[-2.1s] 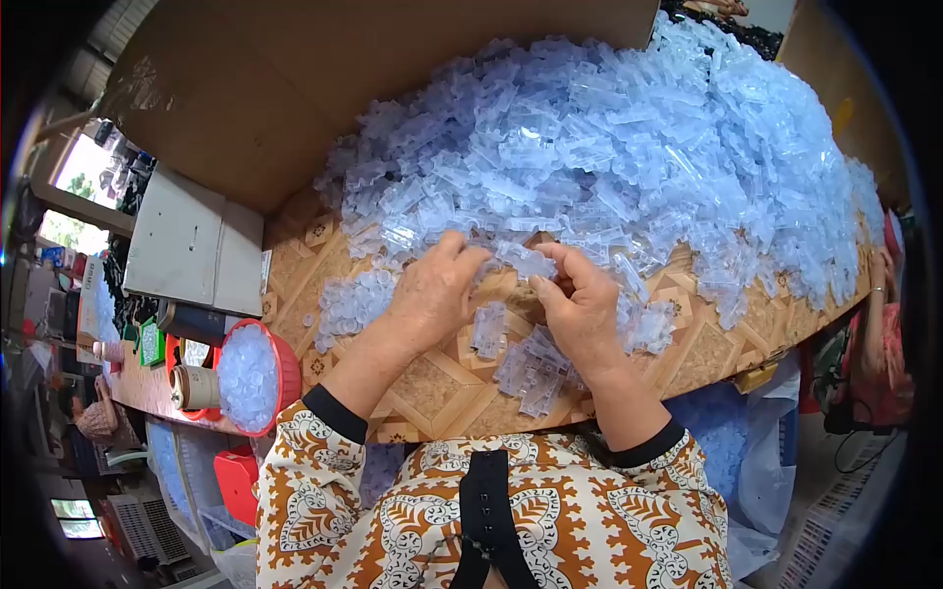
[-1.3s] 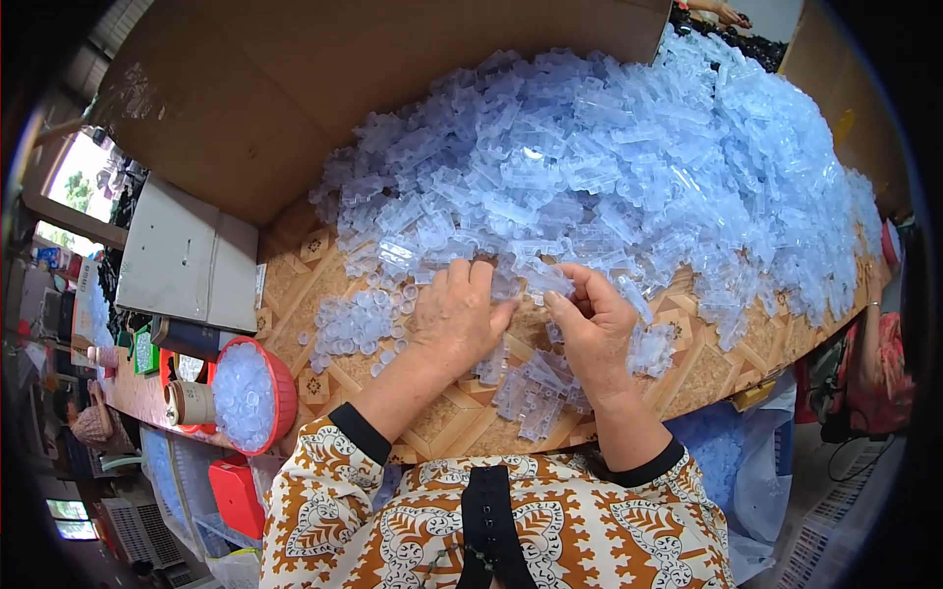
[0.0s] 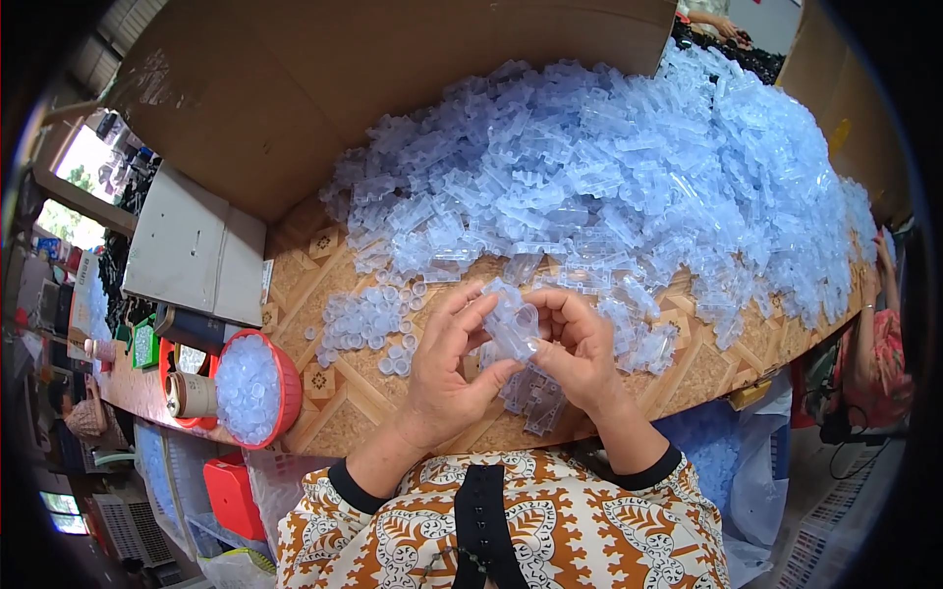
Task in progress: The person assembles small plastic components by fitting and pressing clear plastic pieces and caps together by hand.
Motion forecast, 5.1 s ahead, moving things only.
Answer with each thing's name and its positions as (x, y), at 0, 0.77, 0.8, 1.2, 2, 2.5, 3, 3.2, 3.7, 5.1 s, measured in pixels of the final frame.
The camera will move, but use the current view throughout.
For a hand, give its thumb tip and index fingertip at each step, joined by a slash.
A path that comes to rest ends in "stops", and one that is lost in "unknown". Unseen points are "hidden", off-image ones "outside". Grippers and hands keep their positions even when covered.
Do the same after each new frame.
clear plastic shell half: (519, 331) (504, 395) (502, 395) (490, 408) (483, 423) (479, 421) (440, 415) (412, 404) (400, 403) (438, 424)
clear plastic shell half: (501, 309) (496, 392) (494, 393) (483, 407) (479, 422) (476, 420) (439, 415) (410, 404) (399, 406) (437, 426)
left hand: (514, 365)/(491, 295) (503, 438)/(493, 360) (502, 438)/(492, 360) (494, 450)/(466, 363) (485, 461)/(464, 377) (484, 452)/(459, 370) (462, 451)/(444, 375) (428, 413)/(406, 375) (404, 410)/(397, 388) (451, 431)/(422, 391)
right hand: (530, 344)/(525, 294) (507, 432)/(498, 338) (506, 434)/(497, 339) (494, 467)/(483, 354) (488, 478)/(475, 383) (482, 465)/(467, 380) (447, 431)/(446, 372) (435, 422)/(413, 377) (443, 334)/(421, 314) (453, 417)/(444, 408)

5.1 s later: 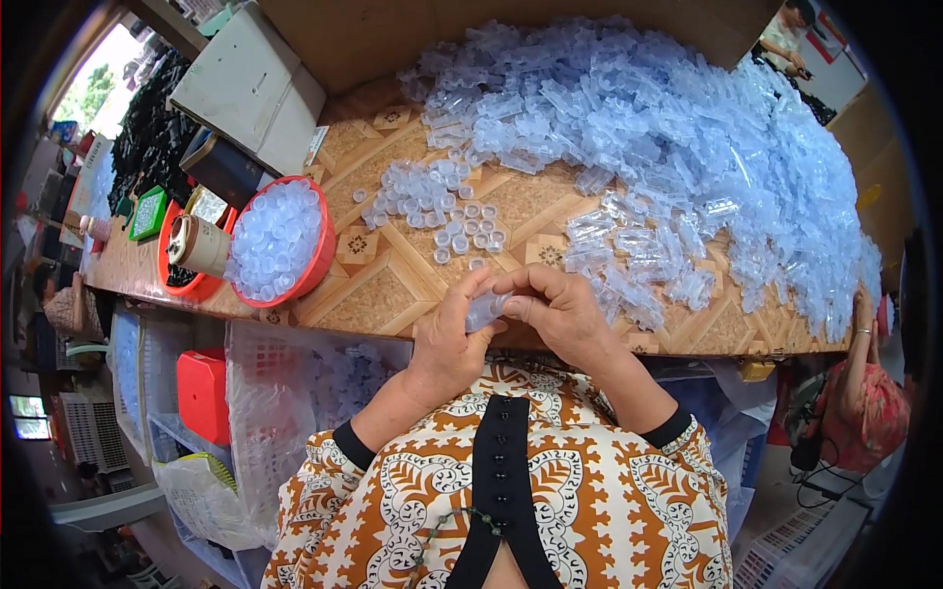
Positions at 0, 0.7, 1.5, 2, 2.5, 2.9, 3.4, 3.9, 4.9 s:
clear plastic shell half: (486, 309) (505, 322) (533, 324) (526, 304) (480, 312) (350, 383) hidden hidden hidden
clear plastic shell half: (485, 311) (503, 324) (532, 325) (524, 306) (479, 315) (348, 385) hidden hidden hidden
small round clear cap: (497, 293) (517, 308) hidden hidden hidden hidden hidden hidden hidden
left hand: (494, 322)/(481, 268) (492, 332)/(507, 276) (513, 333)/(556, 276) (528, 324)/(541, 276) (486, 325)/(482, 288) (360, 390)/(349, 377) (563, 220)/(555, 199) (539, 202)/(545, 189) (556, 213)/(545, 180)
right hand: (506, 303)/(497, 292) (516, 317)/(507, 286) (525, 330)/(524, 295) (536, 312)/(534, 280) (577, 314)/(568, 296) (625, 291)/(624, 279) (618, 263)/(612, 242) (610, 272)/(605, 249) (610, 268)/(604, 246)

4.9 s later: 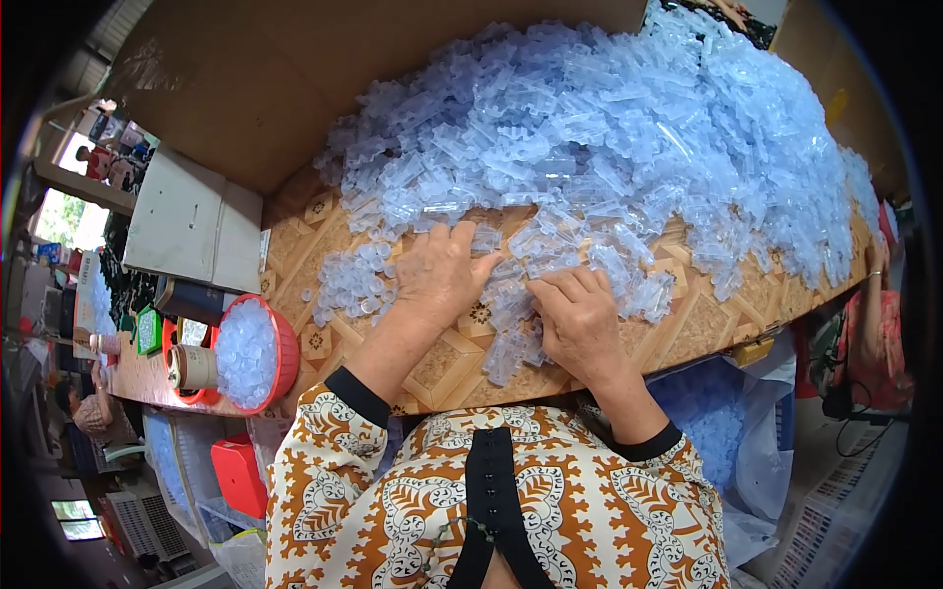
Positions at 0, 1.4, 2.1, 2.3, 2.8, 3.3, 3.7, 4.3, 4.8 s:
clear plastic shell half: (483, 239) (459, 253) (459, 253) (459, 253) (463, 256) (446, 264) (513, 288) (511, 295) (512, 303)
clear plastic shell half: hidden (517, 283) (519, 294) (532, 284) (544, 276) (548, 274) (541, 285) (531, 298) (541, 295)
left hand: (489, 259)/(470, 229) (489, 319)/(482, 306) (521, 327)/(522, 317) (482, 297)/(481, 277) (472, 276)/(454, 243) (459, 287)/(433, 243) (523, 320)/(496, 270) (526, 327)/(499, 281) (528, 338)/(498, 286)
right hand: (551, 304)/(537, 285) (556, 304)/(544, 281) (544, 316)/(535, 286) (558, 300)/(553, 275) (570, 287)/(569, 266) (568, 288)/(569, 265) (555, 296)/(558, 271) (540, 319)/(543, 292) (550, 318)/(550, 284)

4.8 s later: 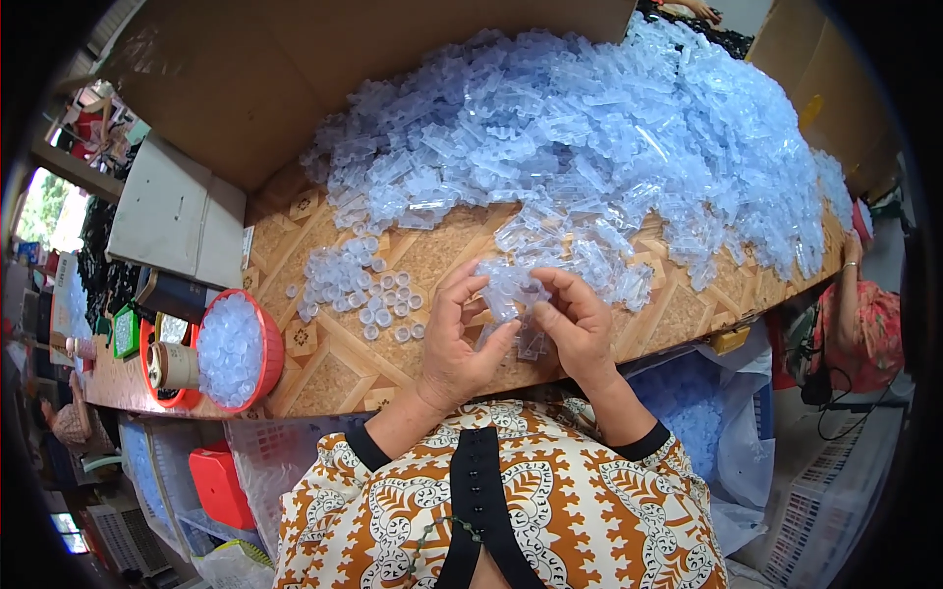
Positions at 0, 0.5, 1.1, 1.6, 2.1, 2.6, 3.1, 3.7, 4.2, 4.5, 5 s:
clear plastic shell half: (500, 293) (512, 274) (496, 264) (482, 258) (481, 251) (481, 253) (483, 252) (480, 250) (485, 249) (489, 249) (488, 263)
clear plastic shell half: hidden hidden hidden hidden hidden hidden hidden (516, 214) (499, 227) (497, 239) (515, 236)
left hand: (515, 329)/(485, 278) (518, 304)/(498, 256) (509, 296)/(486, 247) (497, 286)/(470, 238) (493, 280)/(467, 234) (498, 282)/(468, 235) (500, 285)/(470, 237) (496, 279)/(463, 232) (501, 285)/(469, 231) (503, 287)/(473, 234) (501, 297)/(474, 245)
right hand: (535, 309)/(534, 276) (560, 248)/(560, 218) (589, 233)/(580, 216) (525, 272)/(520, 253) (516, 244)/(511, 223) (520, 239)/(525, 219) (531, 226)/(531, 216) (539, 218)/(528, 199) (527, 238)/(508, 225) (515, 252)/(492, 210) (527, 254)/(523, 217)

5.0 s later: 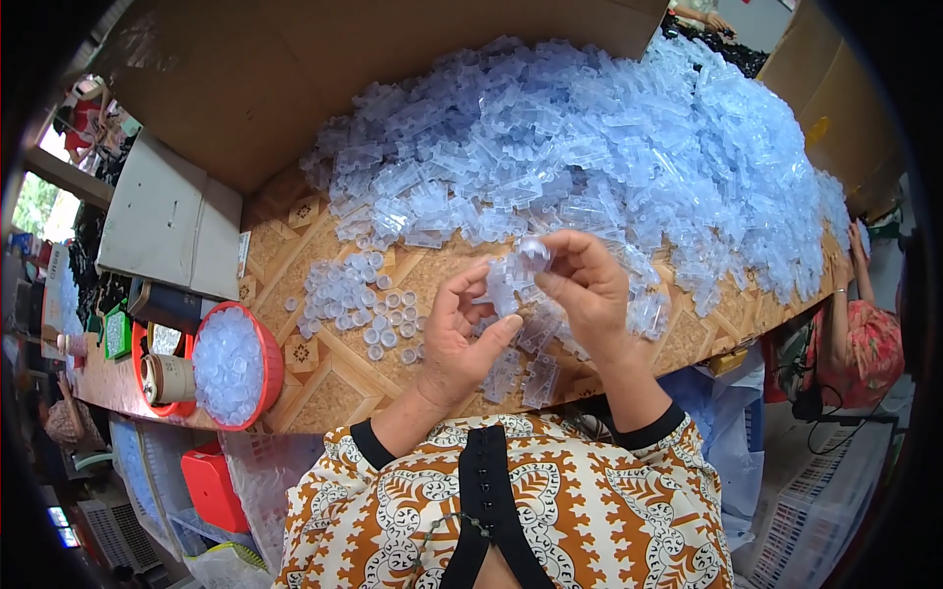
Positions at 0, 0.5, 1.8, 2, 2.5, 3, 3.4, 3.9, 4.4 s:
clear plastic shell half: (501, 289) (507, 351) (503, 381) (504, 380) (508, 378) (470, 382) (389, 396) (402, 398) (439, 399)
clear plastic shell half: (529, 261) (514, 351) (507, 381) (509, 380) (511, 377) (473, 382) (389, 394) (402, 395) (440, 396)
small round clear cap: hidden (423, 351) (423, 351) (423, 351) (423, 351) (423, 351) (423, 351) (422, 350) (434, 391)
left hand: (512, 322)/(485, 267) (506, 381)/(492, 326) (504, 420)/(492, 370) (504, 421)/(497, 369) (502, 414)/(506, 367) (483, 416)/(463, 352) (398, 401)/(384, 378) (409, 405)/(393, 380) (446, 407)/(433, 381)
right hand: (540, 279)/(538, 242) (533, 385)/(536, 365) (519, 421)/(513, 341) (520, 422)/(517, 340) (517, 420)/(519, 345) (471, 408)/(475, 345) (455, 406)/(434, 363) (442, 344)/(428, 341) (473, 376)/(447, 381)

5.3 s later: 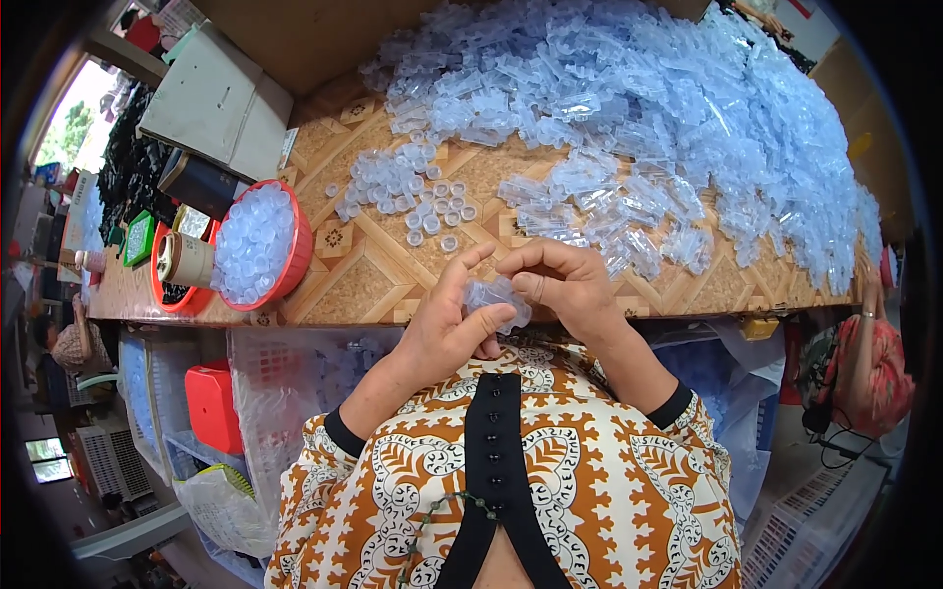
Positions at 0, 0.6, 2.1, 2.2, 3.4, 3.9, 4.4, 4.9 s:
clear plastic shell half: (497, 305) (511, 320) hidden hidden hidden hidden hidden hidden
clear plastic shell half: (498, 302) (512, 319) hidden hidden hidden hidden hidden hidden
left hand: (504, 310)/(487, 251) (522, 344)/(518, 243) (484, 261)/(482, 234) (493, 246)/(492, 220) (543, 159)/(568, 141) (537, 159)/(572, 117) (561, 171)/(545, 95) (569, 180)/(526, 119)
right hand: (517, 283)/(503, 267) (521, 317)/(510, 290) (597, 147)/(602, 143) (600, 146)/(603, 143) (609, 141)/(610, 133) (663, 128)/(671, 116) (643, 152)/(637, 136) (608, 170)/(619, 153)

